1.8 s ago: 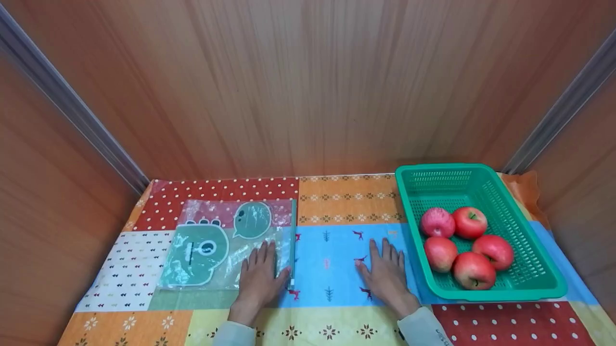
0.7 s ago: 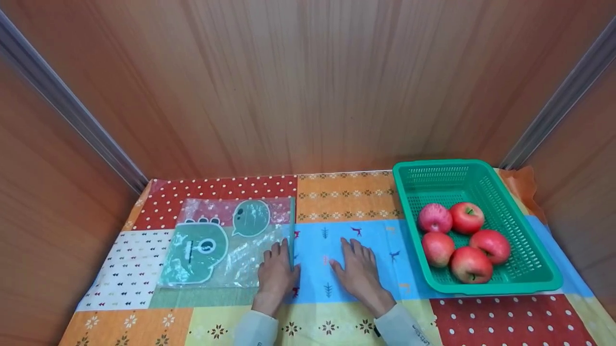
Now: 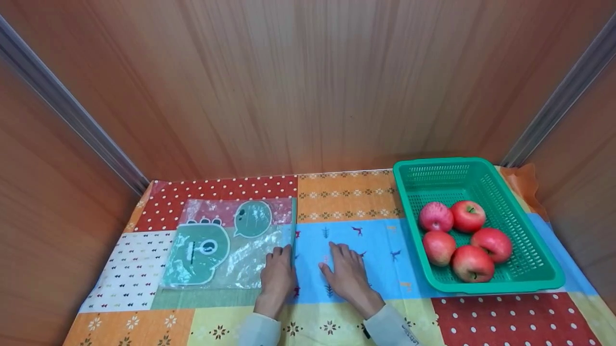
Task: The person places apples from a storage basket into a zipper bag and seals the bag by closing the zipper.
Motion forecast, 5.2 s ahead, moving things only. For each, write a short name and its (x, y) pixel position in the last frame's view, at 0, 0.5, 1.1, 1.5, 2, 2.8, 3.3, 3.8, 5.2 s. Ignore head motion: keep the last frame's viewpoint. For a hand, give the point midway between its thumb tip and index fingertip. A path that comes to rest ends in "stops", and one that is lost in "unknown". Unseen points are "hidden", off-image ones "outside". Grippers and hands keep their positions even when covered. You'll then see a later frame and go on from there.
clear zipper bag with green dinosaur print: (232, 243) (233, 244) (245, 245) (253, 247) (260, 249) (263, 249) (264, 247) (268, 245) (275, 244)
left hand: (287, 255) (285, 258) (292, 257) (300, 262) (308, 266) (308, 257) (307, 252) (305, 247) (304, 247)
right hand: (321, 253) (311, 256) (307, 257) (310, 256) (314, 259) (318, 262) (323, 261) (325, 261) (333, 259)

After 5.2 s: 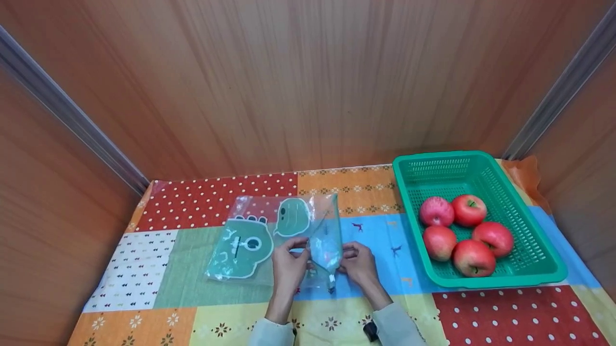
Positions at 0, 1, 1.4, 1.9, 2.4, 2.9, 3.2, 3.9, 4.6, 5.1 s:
right hand: (334, 256) (353, 248) (364, 244) (379, 240) (400, 237) (423, 234) (434, 236) (439, 242) (436, 245) (435, 244)

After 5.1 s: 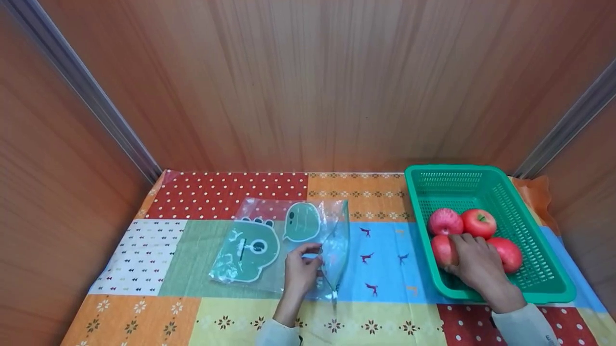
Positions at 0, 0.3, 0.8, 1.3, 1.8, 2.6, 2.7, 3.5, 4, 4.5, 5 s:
red apple: (446, 251) (446, 250) (446, 250) (446, 251) (449, 249) (456, 242) (454, 240) (443, 231) (414, 235) (391, 242) (377, 249)
right hand: (442, 255) (441, 253) (442, 253) (444, 257) (445, 253) (454, 244) (452, 243) (442, 234) (414, 238) (390, 246) (375, 253)

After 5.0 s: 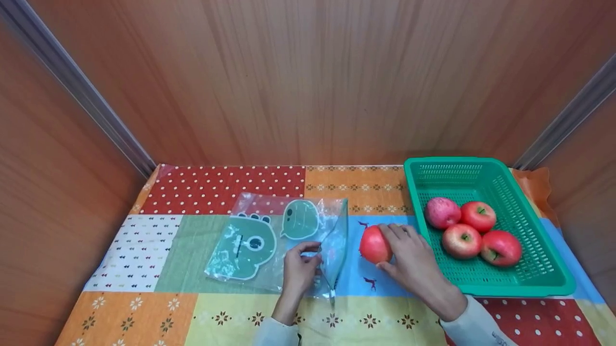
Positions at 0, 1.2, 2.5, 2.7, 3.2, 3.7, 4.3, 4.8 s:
red apple: (376, 244) (348, 251) (337, 250) (336, 249) (334, 247) (330, 246) (324, 245) (324, 243)
right hand: (374, 248) (343, 253) (334, 251) (332, 251) (324, 246) (322, 247) stops

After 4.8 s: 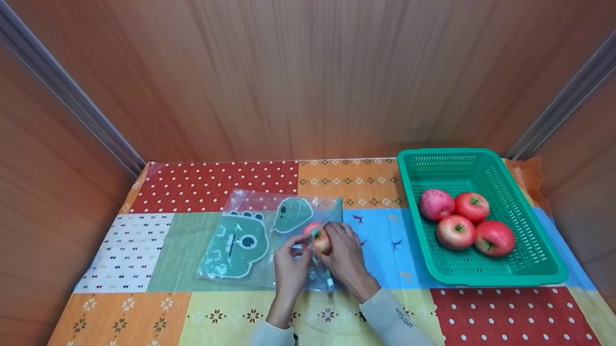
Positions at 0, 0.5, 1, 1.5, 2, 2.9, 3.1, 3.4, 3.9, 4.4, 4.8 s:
right hand: (313, 241) (314, 237) (314, 237) (336, 233) (378, 227) (437, 214) (444, 212) (448, 212) (448, 225) (450, 231) (448, 233)

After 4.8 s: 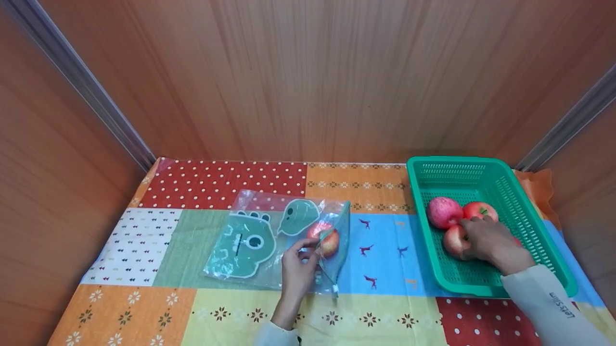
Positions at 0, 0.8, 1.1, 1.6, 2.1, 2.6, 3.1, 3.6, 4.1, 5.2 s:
red apple: (460, 240) (460, 241) (460, 240) (462, 236) (462, 229) (454, 226) (439, 226) (418, 231) (395, 244) (356, 256)
right hand: (455, 242) (455, 243) (455, 242) (459, 239) (458, 231) (452, 228) (436, 228) (414, 234) (390, 247) (351, 256)

